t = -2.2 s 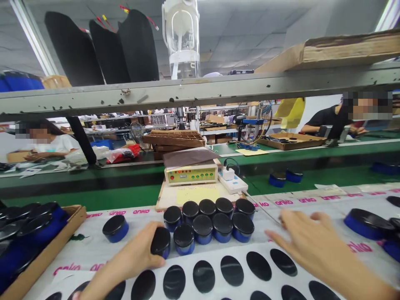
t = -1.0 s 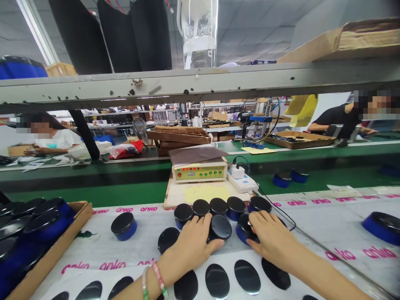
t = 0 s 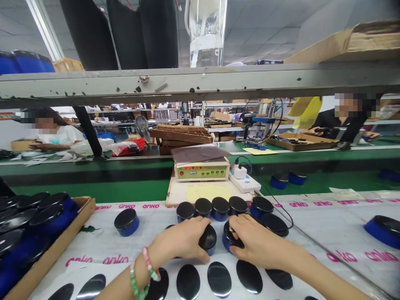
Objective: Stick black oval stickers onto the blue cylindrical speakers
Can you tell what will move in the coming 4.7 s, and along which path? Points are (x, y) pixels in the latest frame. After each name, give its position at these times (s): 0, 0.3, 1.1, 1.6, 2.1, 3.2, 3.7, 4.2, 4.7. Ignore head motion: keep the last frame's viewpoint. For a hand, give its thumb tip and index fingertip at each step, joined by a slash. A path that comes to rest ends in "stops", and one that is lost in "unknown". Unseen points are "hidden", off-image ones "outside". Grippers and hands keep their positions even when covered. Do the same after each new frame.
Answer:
blue speaker with black top: (186, 212) (187, 215) (180, 220) (180, 220) (183, 219) (190, 214) (142, 238) (136, 235) (141, 234)
blue speaker with black top: (207, 239) (206, 239) (217, 221) (186, 198) (150, 208) (147, 213) stops
left hand: (206, 255)/(212, 223) (186, 227)/(195, 202) (228, 240)/(226, 205) (188, 209)/(186, 188) (154, 212)/(148, 208) (206, 220)/(201, 188) (147, 242)/(148, 223) (140, 240)/(140, 206) (194, 221)/(210, 203)
right hand: (235, 239)/(238, 235) (210, 236)/(218, 228) (213, 207)/(229, 212) (203, 190)/(206, 191) (187, 231)/(189, 221) (190, 198)/(199, 201) (249, 164)/(262, 171) unknown

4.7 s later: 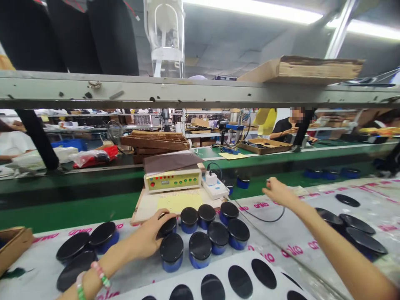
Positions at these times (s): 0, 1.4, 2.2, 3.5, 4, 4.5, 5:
blue speaker with black top: (229, 187) (183, 207) (191, 225) (202, 238) (152, 203) (145, 219) (130, 252)
blue speaker with black top: (243, 182) (243, 182) (243, 182) (243, 182) (243, 182) (228, 175) (175, 225)
left hand: (159, 238)/(178, 215) (174, 188)/(191, 198) (196, 226)/(187, 205) (208, 264)/(201, 248) (153, 217)/(157, 196) unknown
right hand: (261, 184)/(265, 187) (227, 173)/(226, 187) (212, 231)/(226, 259) (219, 256)/(209, 246) (250, 188)/(252, 194) (227, 178)/(233, 178) (218, 225)/(215, 242)

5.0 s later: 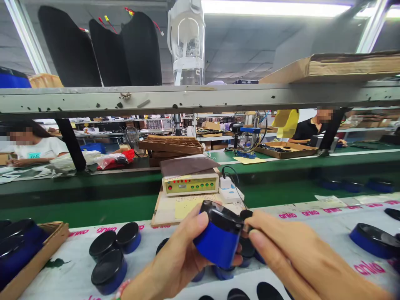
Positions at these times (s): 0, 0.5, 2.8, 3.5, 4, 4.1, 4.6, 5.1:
blue speaker with black top: (190, 231) (190, 231) (190, 231) (190, 231) (186, 229) (188, 220) (171, 224) (122, 258)
blue speaker with black top: (198, 273) (198, 273) (198, 273) (201, 263) (203, 260) stops
blue speaker with black top: (164, 248) (164, 248) (164, 248) (170, 273) (170, 269) stops
blue speaker with black top: (218, 234) (215, 236) (169, 228) (169, 231) (168, 232) (168, 233) (170, 239) (170, 239)
left hand: (211, 211)/(227, 211) (211, 229)/(216, 210) (175, 231)/(170, 218) (174, 284)/(181, 247) (173, 241)/(173, 216) (175, 242)/(173, 217) (131, 233)/(129, 217) (102, 289)/(118, 231)
right hand: (259, 237)/(255, 255) (254, 247)/(272, 281) unknown

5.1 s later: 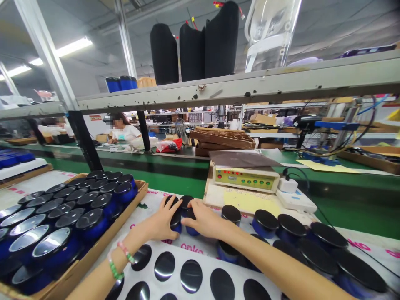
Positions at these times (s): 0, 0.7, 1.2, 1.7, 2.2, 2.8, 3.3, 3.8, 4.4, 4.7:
blue speaker with black top: (292, 227) (292, 227) (292, 227) (292, 227) (286, 229) (294, 227) (300, 230) stops
blue speaker with black top: (256, 250) (256, 250) (261, 253) (255, 249) (255, 253) (255, 253) (263, 257) (262, 255) (261, 254) (260, 253)
blue speaker with black top: (289, 254) (289, 254) (293, 260) (294, 257) (290, 260) (290, 260) (290, 260) (292, 260) (299, 265) (298, 264)
blue speaker with black top: (317, 259) (317, 259) (317, 259) (317, 259) (317, 259) (317, 259) (339, 256) (328, 269) (329, 271) (332, 275)
blue speaker with black top: (361, 276) (361, 276) (361, 276) (361, 276) (361, 276) (361, 276) hidden hidden (362, 285) (361, 285)
blue speaker with black top: (231, 216) (237, 218) (243, 216) stops
left hand: (173, 234)/(181, 199) (238, 227)/(242, 205) (279, 286)/(272, 238) (267, 273)/(266, 234) (268, 269)/(262, 229) (253, 226)/(245, 205) (292, 291)/(277, 239) (303, 289)/(287, 238) (333, 299)/(314, 246) outside/(344, 267)
right hand: (187, 217)/(190, 208) (263, 226)/(251, 208) (294, 284)/(276, 244) (294, 268)/(273, 236) (280, 222)/(275, 212) (291, 231)/(282, 220) (348, 277)/(307, 238) (339, 281)/(304, 245) (343, 260)/(319, 236) (314, 231)/(303, 215)

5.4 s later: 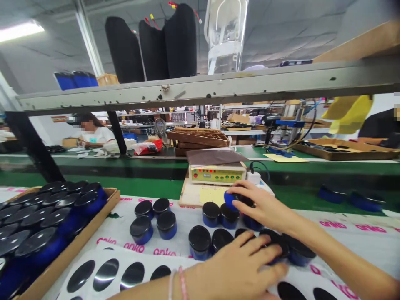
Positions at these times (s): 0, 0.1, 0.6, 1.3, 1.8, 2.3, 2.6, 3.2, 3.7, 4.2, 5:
blue speaker with black top: (166, 224) (166, 224) (166, 224) (160, 228) stops
blue speaker with black top: (238, 198) (216, 201) (182, 211) (179, 207) stops
blue speaker with black top: (222, 242) (222, 242) (222, 242) (222, 242) (222, 242) (223, 244) (224, 245) (229, 247) (229, 247) (229, 247) (234, 244)
blue speaker with black top: (199, 241) (199, 241) (199, 241) (194, 241) (194, 244) (199, 238) (201, 239) (201, 239) (201, 239) (201, 239) (216, 220)
blue speaker with black top: (211, 213) (211, 213) (211, 213) (211, 213) (211, 213) (211, 213) (213, 211) (219, 207) (197, 212) (181, 230) (177, 239)
left hand: outside/(285, 263) (256, 293)/(257, 267) (151, 204)/(150, 197) (164, 241)/(172, 210) (141, 239)/(151, 205) (196, 220)/(207, 202) (219, 225)/(221, 202) (223, 226)/(220, 182) (212, 238)/(190, 176) (188, 241)/(185, 211) (215, 234)/(223, 204)
right hand: (235, 200)/(227, 193) (212, 201)/(205, 197) (171, 210)/(170, 202) (188, 235)/(185, 221) (198, 261)/(187, 237) (205, 249)/(197, 224) (223, 261)/(212, 229) (214, 213)/(214, 188) (196, 214)/(189, 199) (206, 218)/(201, 200) (236, 259)/(227, 224)

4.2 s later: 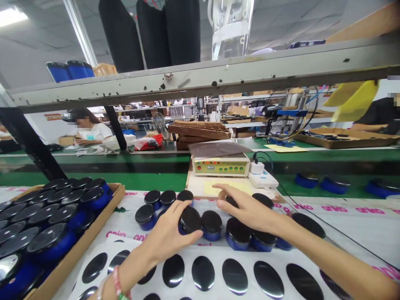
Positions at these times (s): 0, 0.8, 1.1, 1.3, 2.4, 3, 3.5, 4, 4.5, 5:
blue speaker with black top: (308, 227) (308, 227) (312, 229) (293, 215) (289, 213) stops
blue speaker with black top: (211, 225) (224, 211) (227, 212) (230, 209) stops
blue speaker with black top: (190, 222) (186, 230) stops
black oval sticker: hidden hidden hidden hidden (194, 278) (207, 273) (227, 243) (199, 213) (200, 231) (197, 237)
left hand: (198, 232)/(193, 203) (223, 224)/(230, 195) (231, 194)/(231, 193) (239, 193)/(240, 198) unknown
right hand: (216, 209)/(209, 192) (246, 246)/(235, 214) (305, 197)/(297, 210) (280, 193)/(280, 207) unknown

